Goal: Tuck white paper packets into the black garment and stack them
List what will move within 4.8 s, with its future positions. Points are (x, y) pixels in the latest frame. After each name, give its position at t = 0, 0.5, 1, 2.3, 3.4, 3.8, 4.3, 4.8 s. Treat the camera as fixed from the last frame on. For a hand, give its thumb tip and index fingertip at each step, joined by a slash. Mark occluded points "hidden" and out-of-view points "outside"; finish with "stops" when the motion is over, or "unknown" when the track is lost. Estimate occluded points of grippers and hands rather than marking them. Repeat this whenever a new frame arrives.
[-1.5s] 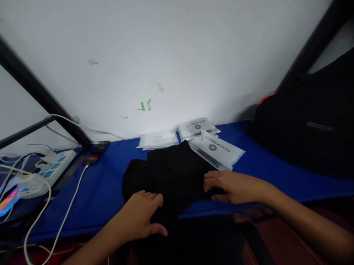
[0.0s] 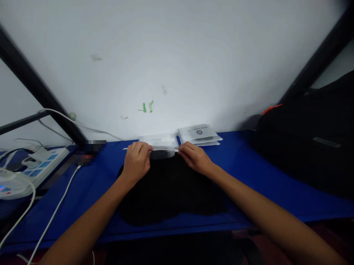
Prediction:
white translucent packet with logo: (156, 150) (152, 159) (168, 145) (173, 156) (160, 141) stops
black fabric garment: (161, 154) (166, 150) (170, 146) (170, 169) (172, 165) (166, 166) (169, 168) (172, 173)
left hand: (148, 151)/(152, 152) (168, 167)/(167, 168) (143, 143)/(140, 147) (162, 163)/(166, 159) (157, 152)/(159, 147) (163, 152)/(162, 144) (156, 178)/(161, 148) (149, 175)/(151, 168)
right hand: (181, 154)/(178, 154) (175, 166)/(167, 166) (194, 138)/(192, 141) (172, 172)/(167, 160) (176, 181)/(162, 181) (183, 170)/(163, 162) (196, 158)/(186, 162) (205, 157)/(194, 160)

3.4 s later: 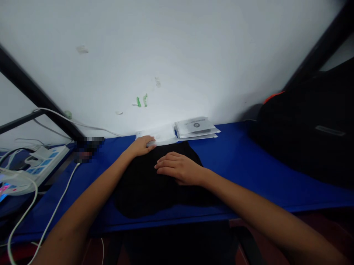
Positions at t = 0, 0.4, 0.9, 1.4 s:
black fabric garment: (166, 159) (161, 160) (163, 162) (166, 167)
left hand: (153, 146)/(156, 141) (158, 146)/(158, 138) (150, 172)/(154, 143) (144, 169)/(146, 162)
right hand: (170, 174)/(156, 174) (177, 163)/(157, 156) (191, 151)/(180, 156) (200, 150)/(190, 153)

